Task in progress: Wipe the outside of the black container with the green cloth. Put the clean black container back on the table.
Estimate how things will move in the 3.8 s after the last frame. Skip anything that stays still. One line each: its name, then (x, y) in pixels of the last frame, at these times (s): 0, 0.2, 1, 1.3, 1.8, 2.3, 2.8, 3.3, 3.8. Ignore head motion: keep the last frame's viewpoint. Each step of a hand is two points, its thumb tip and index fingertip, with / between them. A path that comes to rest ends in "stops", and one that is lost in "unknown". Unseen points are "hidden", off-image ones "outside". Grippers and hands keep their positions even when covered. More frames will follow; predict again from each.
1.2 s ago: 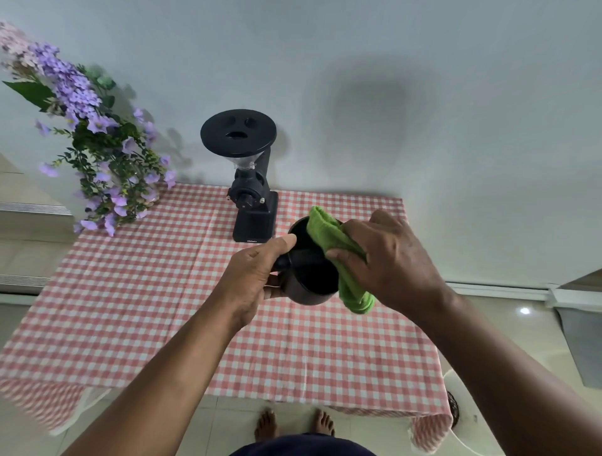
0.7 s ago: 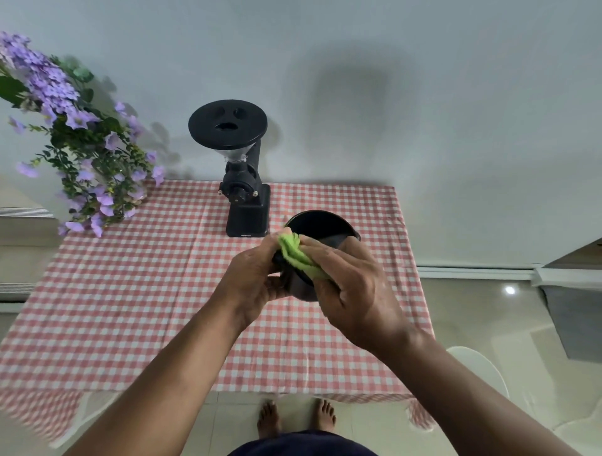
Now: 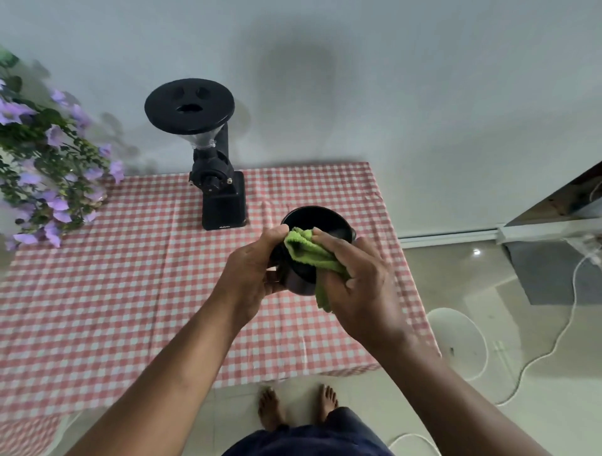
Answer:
black round container with crossbar: (313, 248) (321, 248) (334, 266) (342, 278) (351, 271) (285, 266) (219, 245) (218, 233) (219, 232)
green folded cloth: (315, 257) (339, 279) (384, 297) (391, 307) stops
left hand: (284, 226)/(303, 241) (292, 230)/(306, 240) (308, 252)/(312, 256) (318, 264)/(321, 268) (320, 253)/(332, 261) (244, 252)/(252, 268) (185, 250)/(189, 247) (193, 236)/(193, 236) (189, 235)/(190, 242)
right hand: (329, 264)/(321, 233) (348, 271)/(335, 248) (409, 297)/(409, 299) (427, 309)/(424, 296) (390, 255)/(380, 250) (320, 255)/(309, 253) (251, 242)/(245, 239) (245, 229)/(237, 225) (246, 235)/(248, 235)

